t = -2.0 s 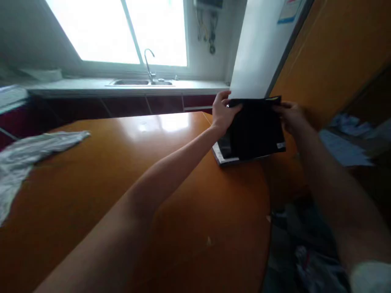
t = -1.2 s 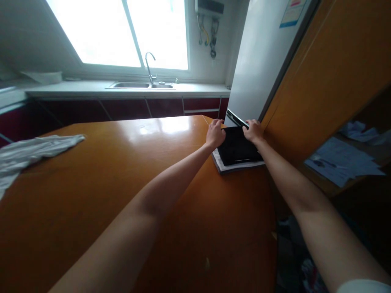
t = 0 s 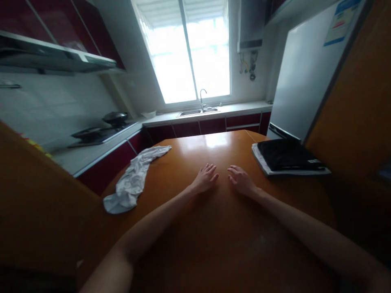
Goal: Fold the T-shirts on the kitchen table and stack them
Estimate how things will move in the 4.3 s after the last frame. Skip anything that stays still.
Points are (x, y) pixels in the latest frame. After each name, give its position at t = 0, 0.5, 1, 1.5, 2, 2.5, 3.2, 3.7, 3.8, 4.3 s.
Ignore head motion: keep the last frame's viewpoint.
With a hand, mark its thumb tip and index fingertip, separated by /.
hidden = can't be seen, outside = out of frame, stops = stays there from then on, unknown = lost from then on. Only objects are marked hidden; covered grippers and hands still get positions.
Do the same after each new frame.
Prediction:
white T-shirt: (134, 175) (134, 175) (134, 175) (134, 175) (133, 177) (143, 173) (182, 176) (185, 173) (186, 172) (188, 181)
left hand: (217, 174)/(216, 166) (192, 187)/(191, 178) (191, 188)/(191, 180) (190, 188)/(190, 181) (152, 180)/(150, 175) (159, 182)/(155, 177) (189, 196)/(190, 201) (186, 191)/(190, 185) (179, 185)/(183, 181) (162, 178)/(167, 171)
right hand: (230, 176)/(226, 170) (207, 181)/(208, 175) (210, 183)/(210, 177) (210, 183)/(210, 176) (210, 183)/(210, 177) (210, 183)/(210, 177) (210, 178)/(206, 173) (200, 191)/(199, 189) (198, 195)/(199, 193) (212, 176)/(210, 173)

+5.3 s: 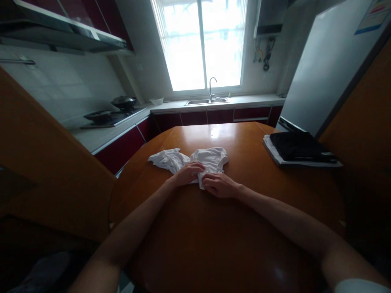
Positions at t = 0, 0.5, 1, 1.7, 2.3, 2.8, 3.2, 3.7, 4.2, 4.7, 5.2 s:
white T-shirt: (197, 162) (197, 164) (196, 171) (190, 129) (215, 143) (211, 148) (209, 149) (208, 152) (208, 152) (207, 157) (207, 157)
left hand: (201, 175)/(205, 175) (187, 182)/(193, 162) unknown
right hand: (205, 190)/(202, 188) (210, 180)/(207, 179) (227, 187)/(222, 188) (234, 115)/(235, 113) unknown

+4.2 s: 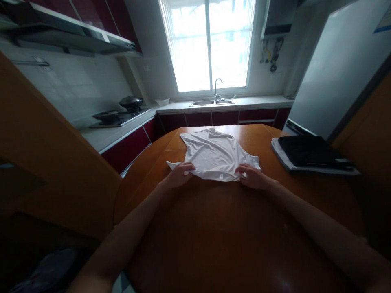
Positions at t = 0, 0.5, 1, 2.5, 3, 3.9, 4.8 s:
white T-shirt: (214, 155) (213, 160) (213, 160) (213, 174) (215, 193) (214, 184) (215, 181)
left hand: (191, 174)/(196, 173) (205, 177)/(209, 174) (204, 184)/(208, 173) (198, 221)/(200, 219) (195, 168)/(195, 166) (189, 141)/(186, 142) (201, 142)/(198, 139)
right hand: (243, 179)/(235, 175) (242, 175)/(239, 177) (261, 160)/(260, 155) (248, 214)/(245, 216) (231, 161)/(230, 162) (242, 134)/(242, 135) (230, 139)/(233, 137)

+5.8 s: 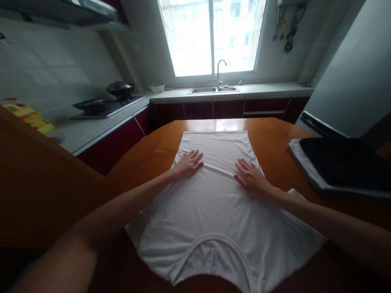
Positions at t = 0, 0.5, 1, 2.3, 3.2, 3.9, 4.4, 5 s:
white T-shirt: (216, 198) (216, 198) (216, 198) (216, 198) (216, 198) (218, 207) (219, 203) (219, 203)
left hand: (201, 160)/(201, 151) (203, 192)/(208, 175) (203, 262)/(214, 229) (207, 195)/(207, 179) (206, 198)/(207, 181) (206, 198)/(207, 181) (206, 197)/(207, 181) (211, 214)/(213, 191)
right hand: (235, 175)/(234, 163) (238, 207)/(230, 187) unknown

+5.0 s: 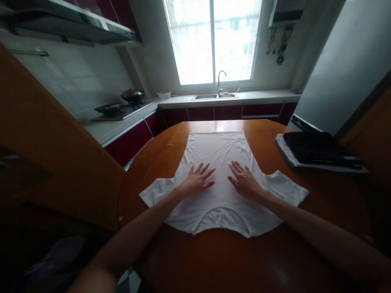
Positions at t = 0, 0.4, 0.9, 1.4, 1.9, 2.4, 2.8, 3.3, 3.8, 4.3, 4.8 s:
left hand: (215, 184)/(216, 170) (214, 185)/(216, 171) (164, 177)/(160, 177) (161, 178)/(156, 178) (158, 183)/(159, 176) (166, 182)/(163, 180) (163, 174)/(165, 169) (170, 194)/(171, 181) (197, 182)/(199, 171) (224, 193)/(226, 183) (229, 205)/(233, 187)
right hand: (230, 179)/(228, 167) (230, 185)/(227, 173) (231, 183)/(229, 175) (232, 184)/(229, 176) (232, 183)/(230, 175) (232, 183)/(230, 176) (232, 184)/(230, 176) (232, 183)/(231, 175) (262, 175)/(257, 166) (266, 185)/(264, 173) (251, 199)/(244, 181)

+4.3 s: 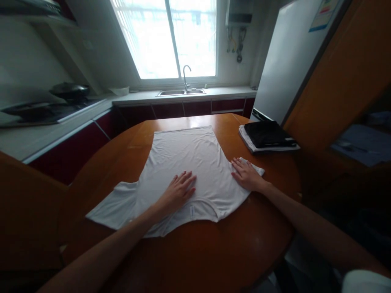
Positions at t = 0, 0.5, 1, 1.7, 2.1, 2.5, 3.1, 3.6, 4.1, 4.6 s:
left hand: (194, 189)/(196, 178) (198, 199)/(201, 182) (184, 223)/(196, 186) (167, 231)/(182, 186) (173, 210)/(180, 182) unknown
right hand: (232, 173)/(230, 163) (217, 188)/(211, 173) (212, 220)/(203, 190) (196, 195)/(191, 180) (197, 195)/(192, 180) (195, 201)/(192, 183) stops

